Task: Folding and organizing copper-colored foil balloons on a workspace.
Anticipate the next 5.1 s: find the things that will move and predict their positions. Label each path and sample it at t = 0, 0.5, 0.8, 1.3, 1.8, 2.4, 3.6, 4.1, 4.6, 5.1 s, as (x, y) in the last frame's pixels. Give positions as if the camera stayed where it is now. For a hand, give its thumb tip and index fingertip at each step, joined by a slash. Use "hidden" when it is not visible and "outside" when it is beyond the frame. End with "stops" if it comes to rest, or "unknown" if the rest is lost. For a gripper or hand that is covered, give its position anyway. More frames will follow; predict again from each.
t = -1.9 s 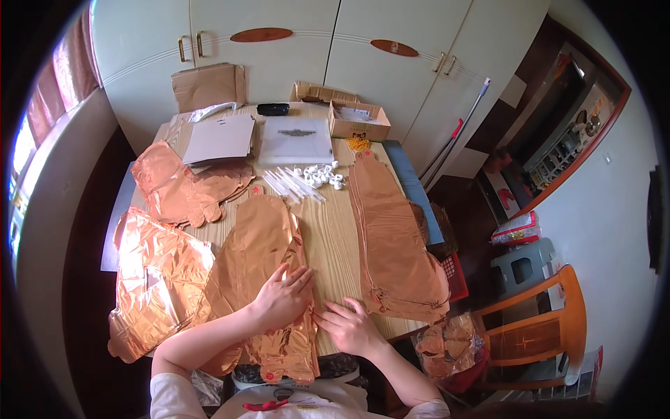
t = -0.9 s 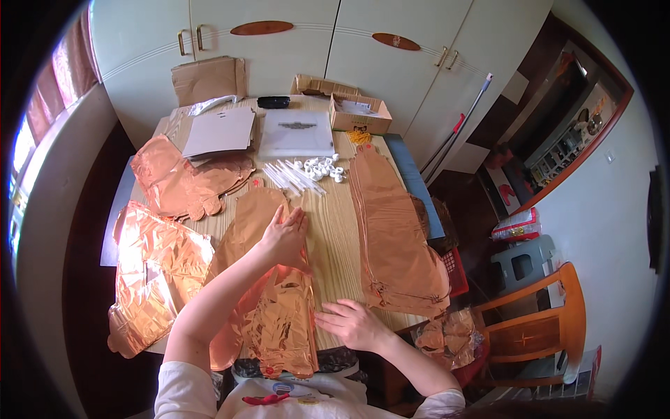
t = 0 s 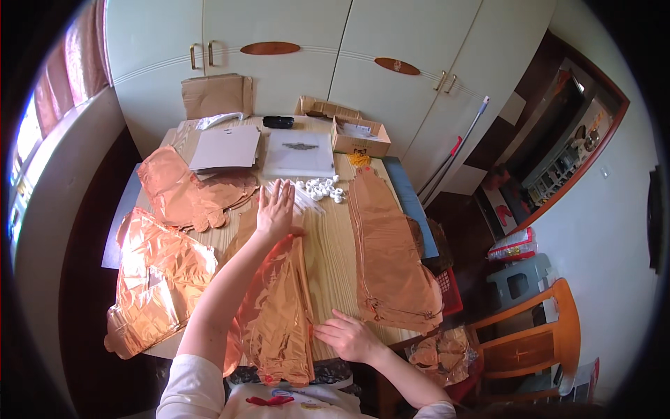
left hand: (303, 233)/(289, 186) (239, 319)/(233, 277) (252, 322)/(246, 280) (261, 325)/(256, 282) (264, 326)/(258, 285) (288, 337)/(296, 297) (286, 331)/(291, 300) stops
right hand: (329, 340)/(317, 333) (310, 285)/(311, 264) (305, 281)/(308, 260) (301, 282)/(310, 256) (289, 289)/(301, 262) (294, 285)/(300, 261) (304, 265)/(309, 242) (308, 271)/(310, 246) (312, 294)/(313, 267) (307, 262)/(308, 242)

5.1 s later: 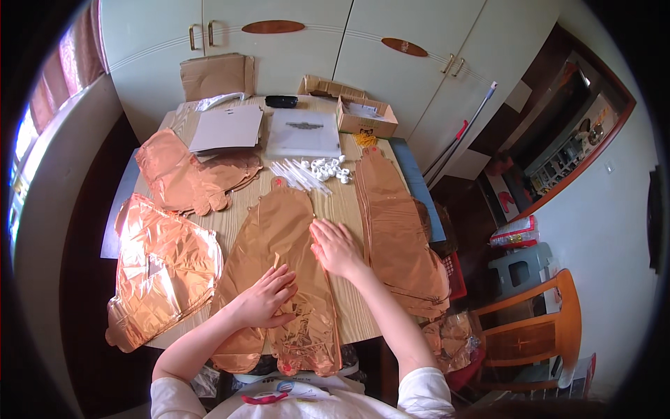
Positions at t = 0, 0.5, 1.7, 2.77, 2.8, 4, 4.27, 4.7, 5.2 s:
copper foil balloon: (280, 279) (279, 278) (280, 279) (282, 279) (283, 279) (274, 281) (284, 280) (289, 278) (294, 273)
left hand: (292, 317)/(294, 287) (292, 317)/(295, 286) (316, 265)/(318, 243) (314, 255)/(316, 233) (314, 254)/(315, 233) (212, 338)/(222, 331) (254, 341)/(262, 334) (328, 333)/(333, 325) (336, 339)/(344, 335)
right hand: (311, 245)/(312, 223) (310, 269)/(311, 240) (316, 304)/(318, 270) (318, 306)/(318, 272) (318, 306)/(318, 272) (320, 306)/(319, 271) (322, 306)/(320, 271) (327, 304)/(319, 272) (325, 312)/(307, 291)

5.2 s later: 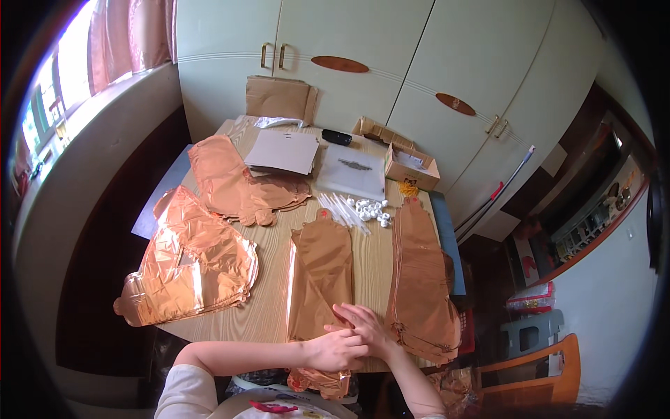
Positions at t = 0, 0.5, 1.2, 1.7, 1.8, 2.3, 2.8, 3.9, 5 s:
left hand: (345, 366)/(353, 364) (299, 313)/(297, 275) (302, 311)/(299, 267) (296, 303)/(292, 249) (296, 301)/(292, 247) (299, 301)/(294, 247) (300, 301)/(296, 248) (301, 299)/(297, 248) (302, 314)/(306, 268)
right hand: (341, 340)/(330, 316) (340, 342)/(331, 335) (340, 344)/(331, 338) (341, 343)/(330, 337) (343, 337)/(332, 330) (344, 250)/(348, 238) (340, 251)/(344, 238) (307, 358)/(294, 340) (305, 350)/(295, 330)

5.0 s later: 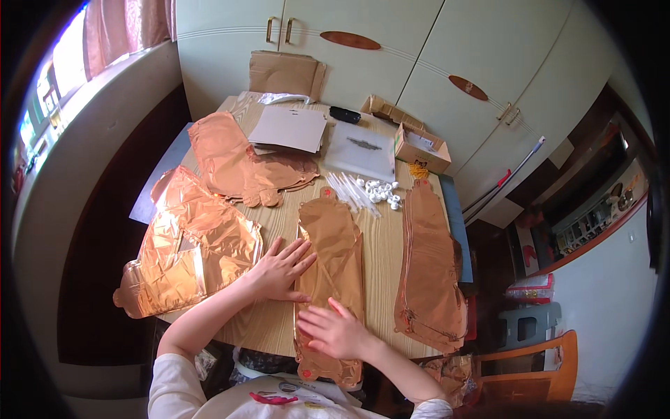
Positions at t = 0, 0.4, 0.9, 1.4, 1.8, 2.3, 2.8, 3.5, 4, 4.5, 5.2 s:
left hand: (309, 300)/(314, 252) (310, 300)/(314, 252) (309, 301)/(317, 257) (311, 306)/(323, 264) (320, 330)/(341, 297) (319, 332)/(343, 300) (320, 333)/(344, 304) (319, 334)/(343, 306) (317, 334)/(342, 306) (316, 335)/(341, 306) (348, 299)/(355, 275)
right hand: (312, 338)/(302, 317) (338, 275)/(332, 260) (352, 279)/(351, 262) unknown

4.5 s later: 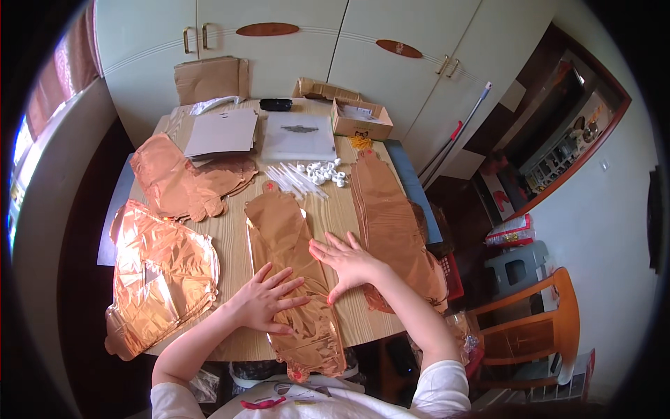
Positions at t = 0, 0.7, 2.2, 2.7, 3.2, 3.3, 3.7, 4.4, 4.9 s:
left hand: (293, 332)/(310, 298) (315, 289)/(316, 263) (287, 284)/(284, 247) (281, 297)/(278, 259) (282, 297)/(276, 256) (281, 298)/(275, 257) (280, 294)/(265, 247) (270, 293)/(253, 240) (271, 289)/(263, 251)
right hand: (332, 305)/(312, 247) (333, 305)/(313, 244) (336, 306)/(322, 292) (264, 223)/(248, 217) (267, 224)/(254, 208) (268, 236)/(255, 219) (278, 252)/(266, 236) (274, 262)/(264, 243) (287, 310)/(272, 293)

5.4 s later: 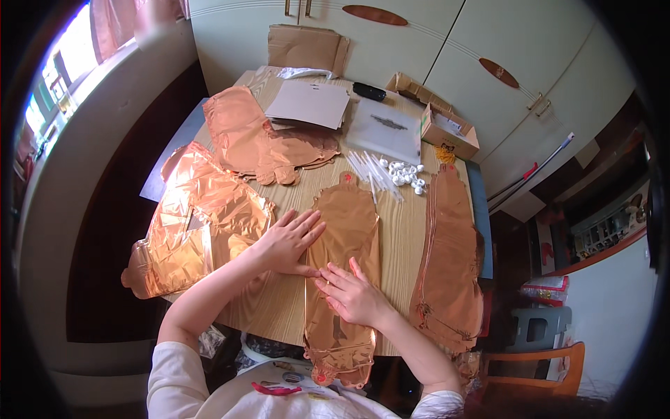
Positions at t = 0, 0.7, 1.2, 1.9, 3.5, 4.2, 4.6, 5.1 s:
right hand: (329, 299)/(318, 281) (322, 319)/(304, 303) (328, 340)/(304, 332) (382, 366)/(387, 361) (357, 358)/(349, 363) (386, 295)/(387, 275) (357, 259)/(363, 233) (356, 260)/(362, 232)

